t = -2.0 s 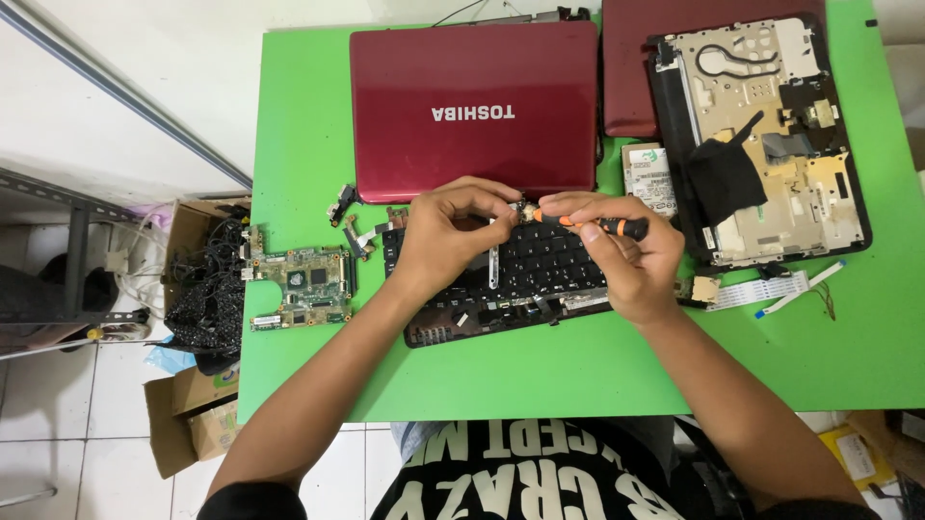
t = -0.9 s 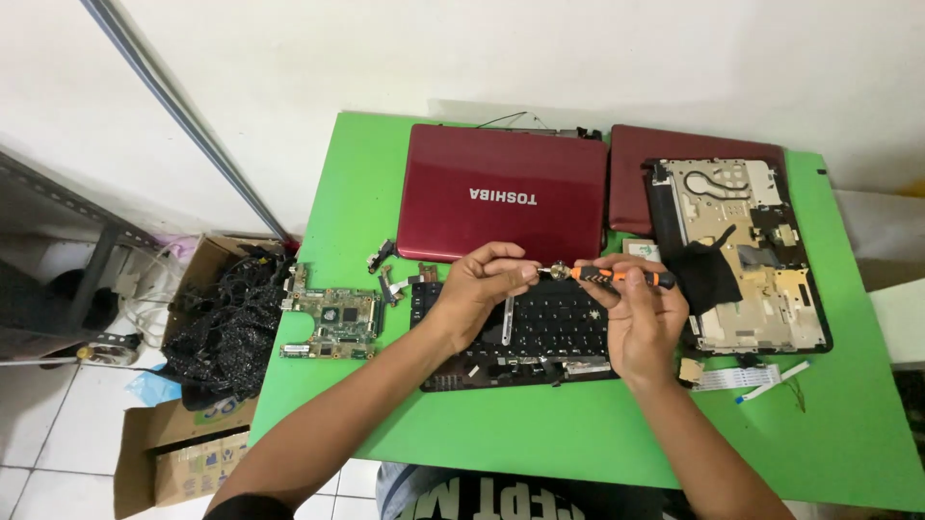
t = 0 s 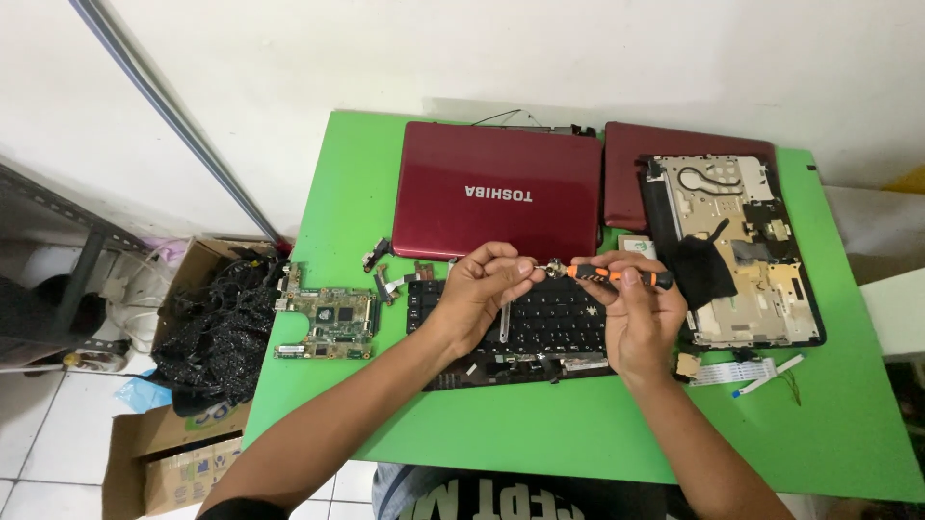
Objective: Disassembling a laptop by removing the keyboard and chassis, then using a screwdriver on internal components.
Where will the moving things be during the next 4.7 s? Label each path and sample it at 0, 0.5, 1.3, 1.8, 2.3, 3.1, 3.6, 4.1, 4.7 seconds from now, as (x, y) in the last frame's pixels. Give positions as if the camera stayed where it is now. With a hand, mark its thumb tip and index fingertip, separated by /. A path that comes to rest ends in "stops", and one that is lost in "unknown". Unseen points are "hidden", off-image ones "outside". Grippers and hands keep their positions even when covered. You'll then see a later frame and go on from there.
orange and black screwdriver: (606, 274) (605, 274) (609, 258) (644, 243) (753, 230) (757, 231) (743, 232) (743, 236) (730, 232)
black laptop keyboard: (523, 316) (523, 316) (523, 316) (525, 312) (549, 283) (566, 300) (544, 334) (537, 332) (537, 332)
dark laptop palmrest chassis: (513, 365) (513, 365) (513, 365) (513, 365) (513, 365) (536, 353) (471, 387) stops
hard drive with white label: (636, 248) (636, 248) (636, 248) (636, 248) (636, 248) (636, 248) (636, 248) (641, 272) (587, 236)
left hand: (525, 266)/(516, 252) (528, 267)/(517, 249) (539, 270)/(530, 238) (493, 360)/(509, 275) (508, 293)/(523, 276) (513, 326)/(524, 310) (549, 355)/(563, 303) (640, 303)/(629, 241) (570, 241)/(578, 196)
right hand: (630, 270)/(615, 271) (627, 271)/(614, 270) (646, 252)/(625, 252) (680, 240)/(659, 240) (795, 234)/(768, 225) (799, 233)/(768, 227) (782, 233)/(754, 226) (786, 235)/(748, 230) (776, 231)/(741, 229)

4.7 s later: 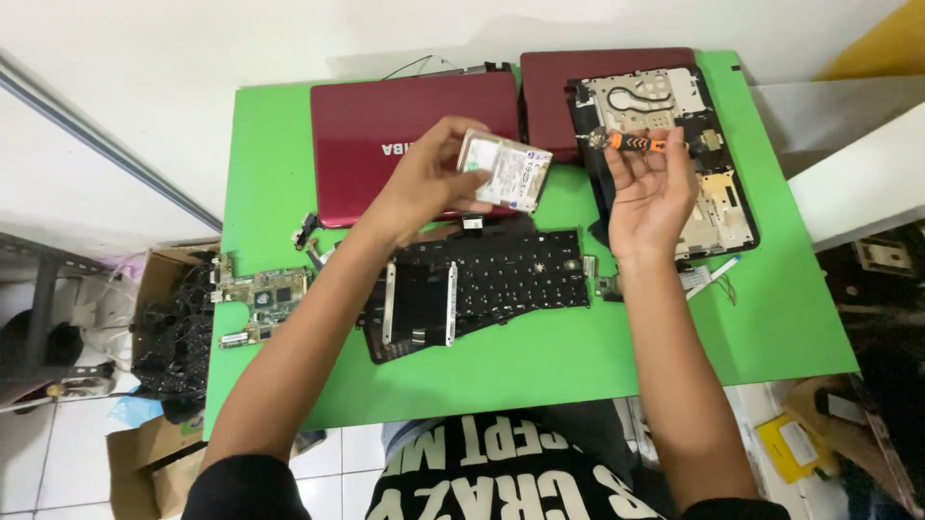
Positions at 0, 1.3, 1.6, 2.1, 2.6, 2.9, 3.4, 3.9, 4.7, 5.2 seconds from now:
orange and black screwdriver: (642, 143) (586, 163) (586, 164) (586, 166) (582, 168) (575, 170) (564, 177) stops
hard drive with white label: (503, 172) (424, 298) (424, 297) (425, 287) (445, 255) (412, 251) (435, 289) (432, 298) (421, 300) (438, 301)
thin metal drive bracket: (451, 302) (451, 302) (444, 300) (438, 316) (439, 317) (439, 317) (439, 317) (439, 317) (439, 317) (454, 301)
left hand: (484, 179)/(486, 131) (437, 312)/(394, 279) (456, 337)/(390, 273) (431, 330)/(401, 259) (440, 283)/(439, 219) (421, 280)/(405, 209) (421, 297)/(454, 254) (410, 299)/(459, 271) (422, 298)/(428, 256) (473, 328)/(415, 261)
right hand: (683, 134)/(653, 138) (627, 147)/(599, 154) (623, 147)/(597, 154) (624, 148)/(597, 155) (617, 150)/(591, 157) (612, 153)/(586, 162) (597, 158)/(572, 167) (600, 159)/(573, 168) (591, 158)/(568, 170) (589, 161)/(565, 171)

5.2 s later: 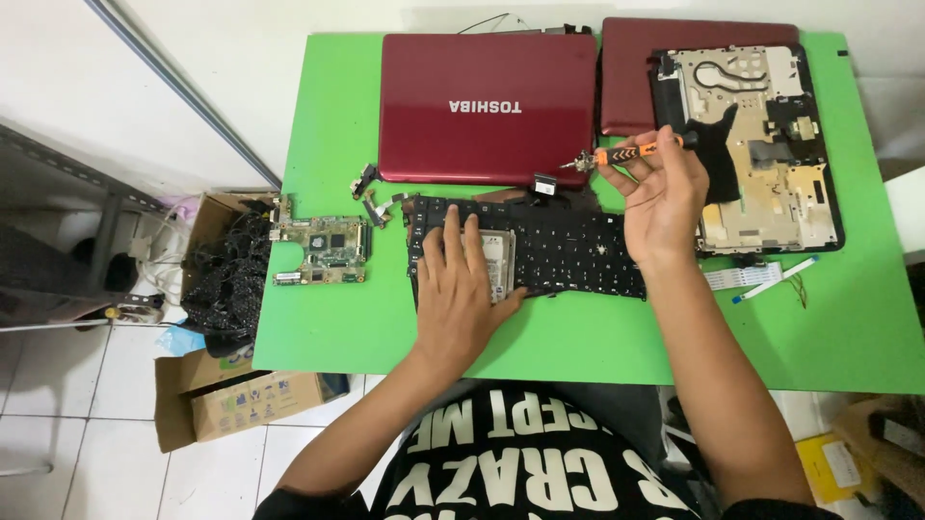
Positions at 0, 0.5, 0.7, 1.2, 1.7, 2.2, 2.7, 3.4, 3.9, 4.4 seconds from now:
orange and black screwdriver: (632, 152) (628, 153) (638, 152) (642, 153) (634, 177) (623, 176) (611, 190) (604, 185) (605, 179) (597, 171)
hard drive with white label: (488, 264) (483, 258) (505, 223) (516, 173) (518, 183) (518, 181) (519, 177) (508, 172) (501, 164) (489, 154)
thin metal drive bracket: (512, 263) (510, 266) (530, 227) (522, 173) (528, 174) (529, 171) (534, 170) (526, 168) (519, 154) (504, 144)
thin metal drive bracket: hidden hidden hidden (517, 115) (511, 109) (507, 108) (501, 112) (482, 109) (469, 94) (453, 83)
left hand: (519, 298)/(471, 221) (497, 300)/(464, 215) (524, 264)/(502, 184) (528, 199)/(516, 136) (525, 209)/(521, 147) (529, 210)/(520, 146) (537, 211)/(490, 132) (532, 208)/(490, 138) (521, 194)/(473, 124) (512, 182)/(456, 108)
right hand: (672, 133)/(641, 143) (669, 132)/(641, 145) (683, 134)/(651, 143) (684, 143)/(655, 145) (654, 177)/(645, 173) (639, 172)/(633, 170) (599, 193)/(610, 181) (601, 189)/(605, 184) (628, 195)/(644, 156) (640, 184)/(637, 145)

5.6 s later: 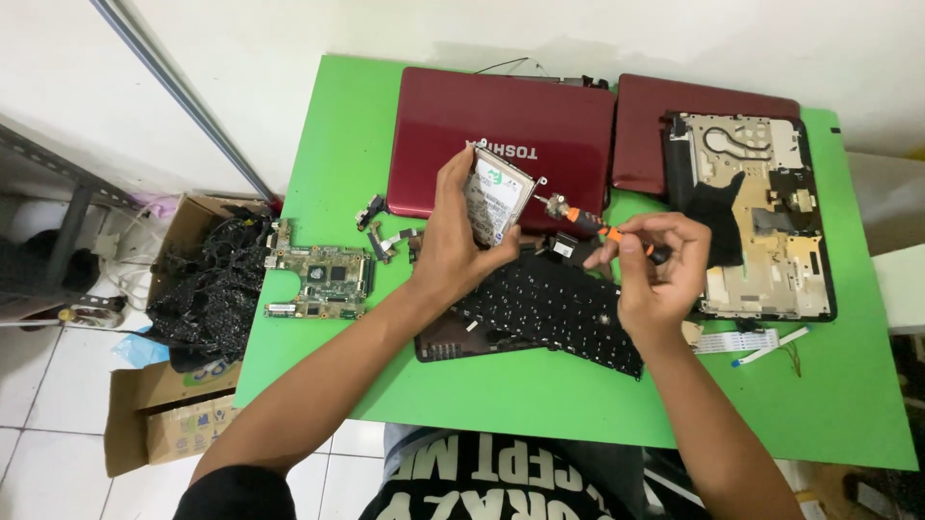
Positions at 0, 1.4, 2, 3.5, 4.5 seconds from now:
right hand: (632, 236)/(649, 221) (600, 239)/(607, 224) (617, 225)/(611, 209) (613, 236)/(608, 220) (624, 228)/(614, 227)

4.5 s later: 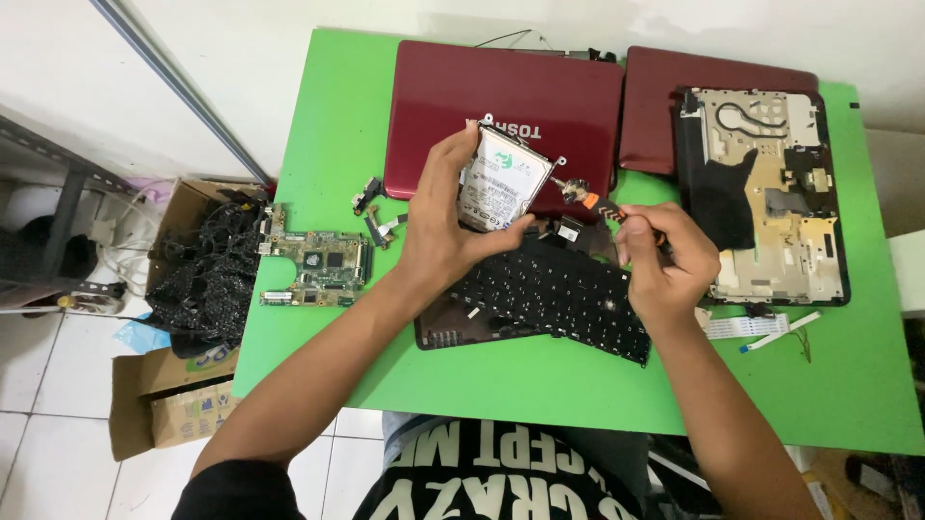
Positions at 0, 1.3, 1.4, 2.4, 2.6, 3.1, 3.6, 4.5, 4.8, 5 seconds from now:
orange and black screwdriver: (611, 211) (638, 196) (637, 196) (627, 190) (626, 189) (637, 195) (637, 192) (630, 188) stops
hard drive with white label: (503, 181) (511, 238) stops
thin metal drive bracket: (536, 192) (541, 236) (544, 236) (545, 234) (548, 232) (546, 233) (548, 235) (542, 233) stops
thin metal drive bracket: (484, 124) (487, 193) (490, 194) (482, 192) stops
left hand: (531, 220)/(475, 132) (522, 225)/(526, 213) (527, 223)/(529, 212) (526, 219)/(526, 207) (529, 222)/(527, 207) (526, 223)/(519, 209) (531, 225)/(524, 209) (522, 220)/(525, 203) stops
right hand: (632, 212)/(622, 210) (658, 193)/(649, 189) (654, 194)/(647, 187) (655, 183)/(641, 179) (655, 182)/(640, 179) (651, 192)/(637, 192) (650, 182)/(700, 148) (678, 186)/(682, 152) (678, 196)/(695, 143) (673, 188)/(676, 168)

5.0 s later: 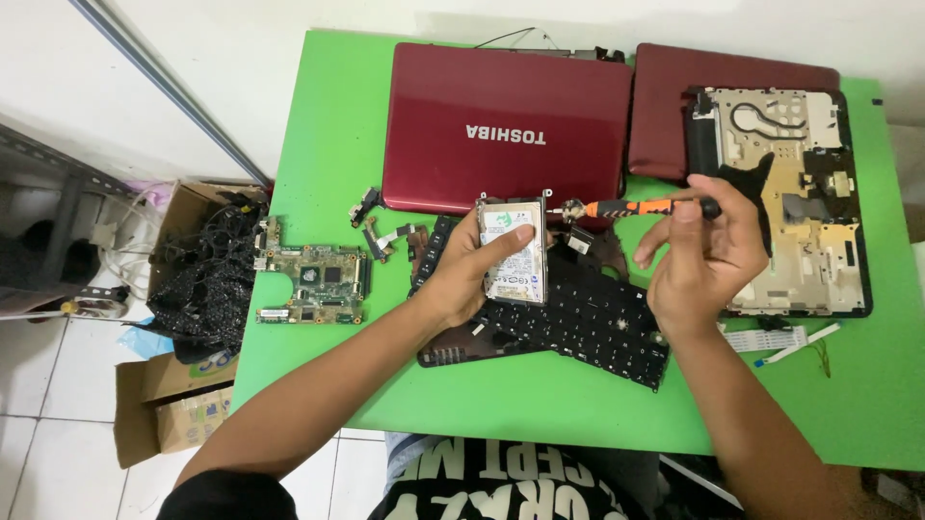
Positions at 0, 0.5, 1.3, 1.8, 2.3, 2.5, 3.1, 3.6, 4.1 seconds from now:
orange and black screwdriver: (637, 208) (637, 205) (637, 203) (637, 203) (645, 205) (643, 204) (670, 184) (640, 196) (656, 213)
hard drive with white label: (513, 251) (514, 251) (513, 251) (513, 253) (518, 258) (517, 257) (531, 257) (510, 263) (510, 260)
thin metal drive bracket: (545, 248) (545, 249) (545, 248) (545, 251) (551, 255) (549, 254) (569, 255) (541, 264) (540, 260)
left hand: (526, 236)/(531, 213) (528, 235)/(530, 214) (527, 234)/(530, 214) (529, 237)/(531, 216) (532, 243)/(530, 225) (533, 241)/(533, 222) (551, 243)/(545, 212) (543, 265)/(525, 212) (539, 256)/(521, 212)
right hand: (688, 206)/(692, 183) (693, 213)/(713, 159) (687, 211)/(709, 163) (688, 212)/(723, 169) (690, 213)/(720, 162) (686, 210)/(703, 169) (729, 178)/(738, 155) (692, 176)/(696, 159) (711, 208)/(726, 181)

